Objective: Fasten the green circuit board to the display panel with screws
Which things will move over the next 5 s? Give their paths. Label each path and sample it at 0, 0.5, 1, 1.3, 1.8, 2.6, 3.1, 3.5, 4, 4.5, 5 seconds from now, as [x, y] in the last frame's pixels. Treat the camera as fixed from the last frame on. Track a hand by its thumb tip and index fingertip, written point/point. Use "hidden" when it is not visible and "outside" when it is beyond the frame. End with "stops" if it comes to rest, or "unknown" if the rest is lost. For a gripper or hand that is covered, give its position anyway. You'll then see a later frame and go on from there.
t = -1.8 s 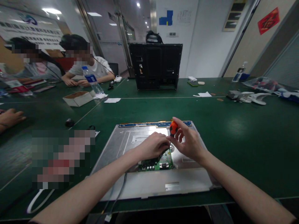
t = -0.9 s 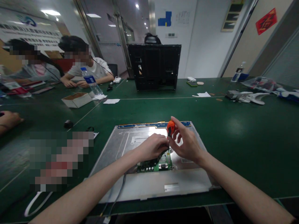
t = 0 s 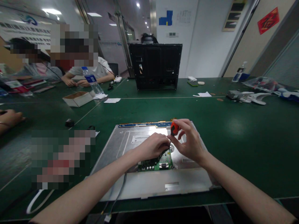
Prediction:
right hand: [172, 135]/[173, 121] [172, 136]/[176, 119] [172, 135]/[175, 118] [171, 135]/[172, 118] [170, 135]/[174, 118] [171, 135]/[173, 115] [170, 135]/[176, 116] [174, 135]/[176, 114] [173, 135]/[175, 116] stops

